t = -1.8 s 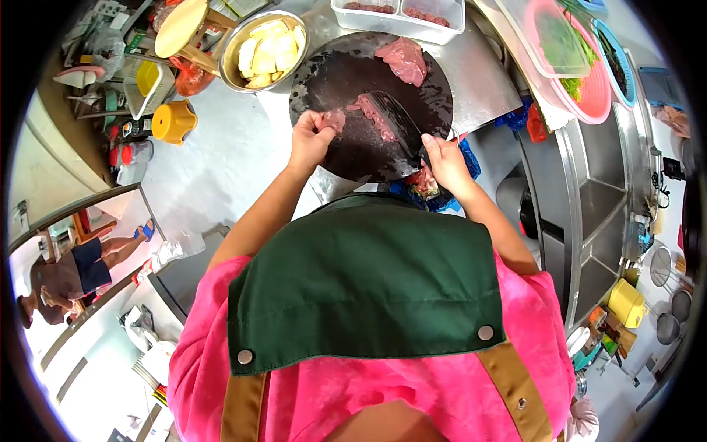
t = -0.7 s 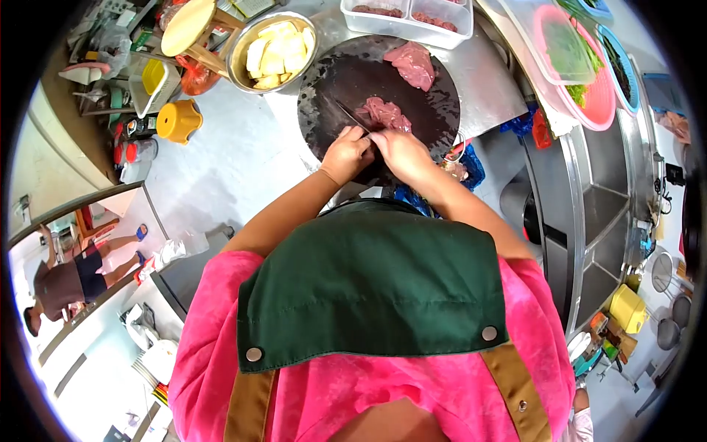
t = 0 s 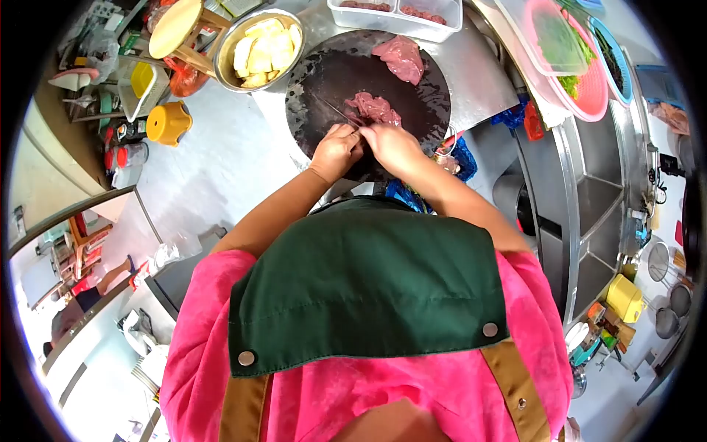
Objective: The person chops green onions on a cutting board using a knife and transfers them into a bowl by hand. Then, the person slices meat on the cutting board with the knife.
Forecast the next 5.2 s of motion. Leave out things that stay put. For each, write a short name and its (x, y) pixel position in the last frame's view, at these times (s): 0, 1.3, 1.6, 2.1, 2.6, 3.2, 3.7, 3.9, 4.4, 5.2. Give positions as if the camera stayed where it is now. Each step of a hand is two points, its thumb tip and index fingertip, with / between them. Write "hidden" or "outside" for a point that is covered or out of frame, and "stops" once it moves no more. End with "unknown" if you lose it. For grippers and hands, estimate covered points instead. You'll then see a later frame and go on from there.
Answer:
steel cleaver with black handle: (344, 115) (390, 149) (346, 89) (368, 133) (394, 156) (343, 96) (391, 148) (379, 141) (391, 97) (407, 99)
small piece of raw meat: (356, 134) (367, 142) (368, 140) (367, 143) (368, 145) (369, 143) (369, 146) (370, 146) (355, 145) (360, 128)
left hand: (359, 146)/(363, 136) (359, 150)/(370, 144) (360, 147)/(369, 142) (359, 149)/(370, 142) (362, 152)/(370, 148) (361, 147)/(368, 145) (364, 148)/(368, 145) (364, 148)/(369, 146) (348, 157)/(354, 156) (359, 140)/(355, 135)
right hand: (369, 130)/(376, 139) (402, 162)/(412, 171) (369, 103)/(374, 123) (388, 149)/(394, 156) (414, 162)/(424, 183) (371, 106)/(373, 128) (412, 155)/(424, 179) (396, 147)/(407, 167) (415, 107)/(411, 132) (431, 120)/(425, 136)

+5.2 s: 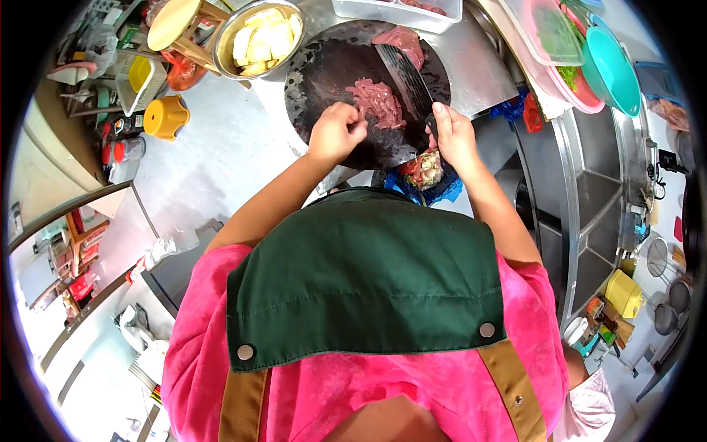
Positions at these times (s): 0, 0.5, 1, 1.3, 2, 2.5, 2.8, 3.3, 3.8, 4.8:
steel cleaver with black handle: (408, 85) (396, 125) (382, 117) (391, 124) (390, 129) (382, 122) (373, 112) (376, 117) (384, 128) (358, 102)
right hand: (432, 106)/(425, 123) (426, 127)/(426, 153) (413, 114)/(410, 138) (420, 120)/(419, 144) (421, 128)/(418, 152) (414, 120)/(410, 144) (403, 112)/(397, 135) (406, 118)/(398, 141) (413, 129)/(406, 154) (381, 108)/(376, 133)

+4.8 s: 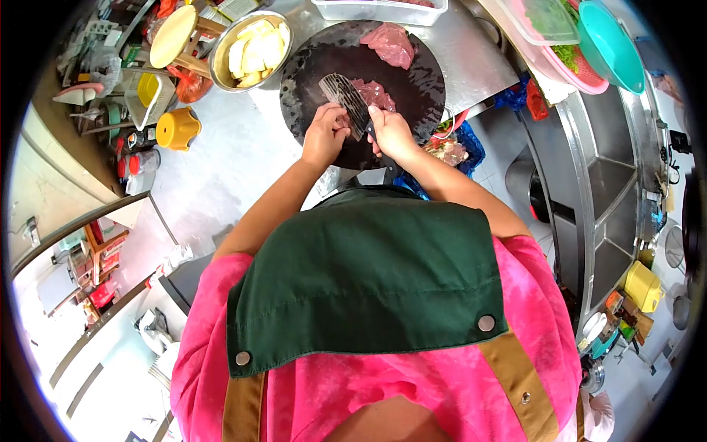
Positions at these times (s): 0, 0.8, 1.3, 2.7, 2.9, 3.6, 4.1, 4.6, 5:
steel cleaver with black handle: (347, 104) (353, 92) (374, 106) (400, 124) (388, 122) (476, 46) (493, 112) (464, 101) (447, 107)
small piece of raw meat: (344, 122) (343, 140) hidden hidden hidden hidden hidden hidden hidden
pile of raw meat slices: (374, 96) (374, 96) (353, 97) (381, 102) (374, 90) outside stops
thick strip of raw meat: (377, 38) (377, 38) (377, 38) (377, 38) (377, 38) (377, 38) (383, 45) (360, 71) (384, 85)
left hand: (346, 129)/(343, 112) (343, 144)/(347, 139) (350, 93)/(358, 83) (391, 126)/(392, 88) (387, 105)/(382, 84) outside (391, 52)/(400, 42) (366, 64)/(362, 55) (379, 85)/(386, 78)
right hand: (370, 107)/(369, 132) (376, 106)/(380, 121) (396, 133)/(401, 125) (383, 155)/(389, 152) (367, 143)/(372, 139) (470, 68)/(472, 72) (486, 142)/(488, 141) (457, 135)/(459, 135) (445, 140)/(446, 135)

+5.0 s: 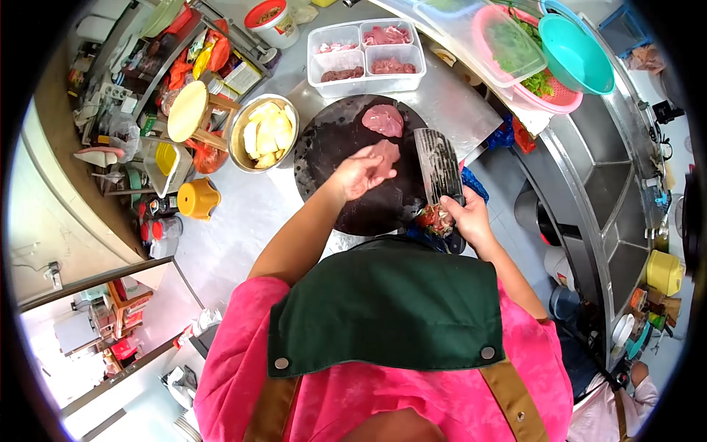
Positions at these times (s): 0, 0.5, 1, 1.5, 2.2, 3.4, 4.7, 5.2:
steel cleaver with black handle: (439, 169) (406, 173) (388, 180) (403, 181) (400, 177) (367, 130) (400, 160) (394, 184)
thick strip of raw meat: (383, 156) (384, 167) (376, 166) (371, 166) (369, 170) (367, 175) (360, 169) (370, 179)
left hand: (378, 159)/(384, 150) (386, 187)/(390, 179) (379, 185)/(387, 174) (379, 179)/(380, 169) (375, 178)/(377, 170) (375, 183)/(373, 174) (365, 178)/(357, 170) (374, 194)/(377, 185)
right hand: (440, 200)/(441, 194) (426, 198)/(425, 188) (403, 203)/(408, 190) (418, 200)/(419, 191) (415, 195)/(416, 191) (382, 143)/(384, 157) (418, 176)/(415, 178) (413, 199)/(412, 195)

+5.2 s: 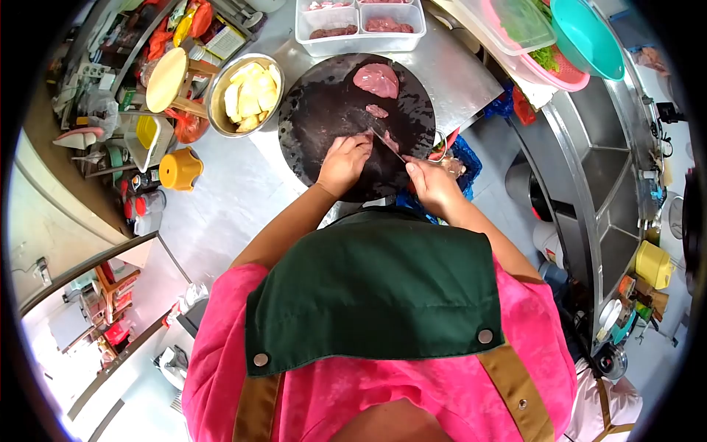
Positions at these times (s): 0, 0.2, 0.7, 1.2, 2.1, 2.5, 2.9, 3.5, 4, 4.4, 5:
steel cleaver with black handle: (389, 147) (391, 154) (384, 163) (356, 134) (375, 157) (346, 112) (342, 136) (336, 136) (350, 148) (367, 153) (362, 105)
thick strip of raw meat: (361, 141) (362, 145) (363, 160) (363, 158) (364, 160) (367, 158) (361, 161) (361, 161) (361, 165) stops
left hand: (365, 158)/(369, 149) (364, 162)/(372, 152) (373, 164)/(372, 157) (368, 167)/(373, 157) (366, 165)/(368, 155) (364, 166)/(367, 157) (363, 167)/(367, 158) (360, 168)/(364, 161) (357, 169)/(360, 162) (353, 171)/(361, 165) (351, 174)/(352, 169)
right hand: (409, 164)/(408, 160) (410, 172)/(409, 168) (405, 187)/(407, 173) (378, 153)/(384, 155) (394, 168)/(399, 167) (372, 127)/(379, 136) (366, 146)/(376, 154) (362, 145)/(372, 151) (374, 158)/(384, 162) (388, 156)/(399, 163) (387, 112)/(393, 133)

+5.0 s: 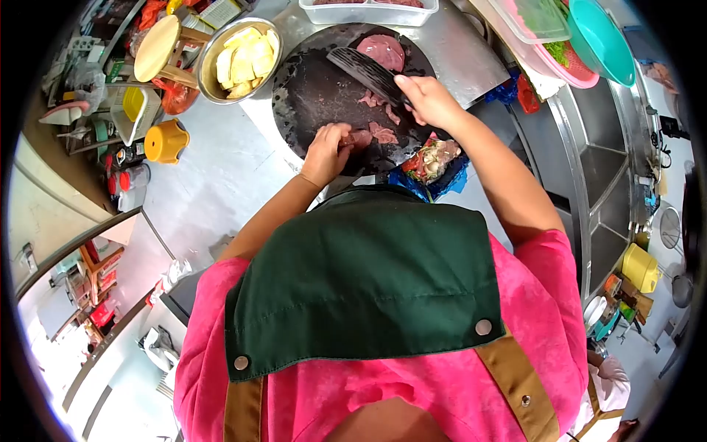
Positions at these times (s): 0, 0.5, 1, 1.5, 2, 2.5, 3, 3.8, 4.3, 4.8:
steel cleaver with black handle: (367, 74) (384, 97) (369, 123) (373, 140) (353, 104) (336, 97) (325, 90) (353, 86) (314, 100) (341, 119)
thick strip of raw meat: (357, 139) (349, 133) (350, 124) (353, 123) (352, 126) (350, 126) (349, 128) (339, 126) stops
left hand: (348, 147)/(350, 141) (349, 137)/(343, 130) (334, 141)/(348, 130) (346, 135)/(348, 131) (337, 136)/(351, 124) (338, 135)/(351, 125) (340, 133)/(348, 125) (327, 130)/(334, 121) (335, 135)/(345, 128) (330, 133)/(338, 125)
right hand: (394, 83)/(398, 106) (411, 112)/(414, 119) (392, 140)/(395, 138) (392, 155)/(396, 154) (373, 118)/(381, 126) (359, 107)/(369, 117) (348, 102)/(358, 114) (380, 99)/(388, 115) (339, 108)/(349, 117) (365, 130)/(379, 138)

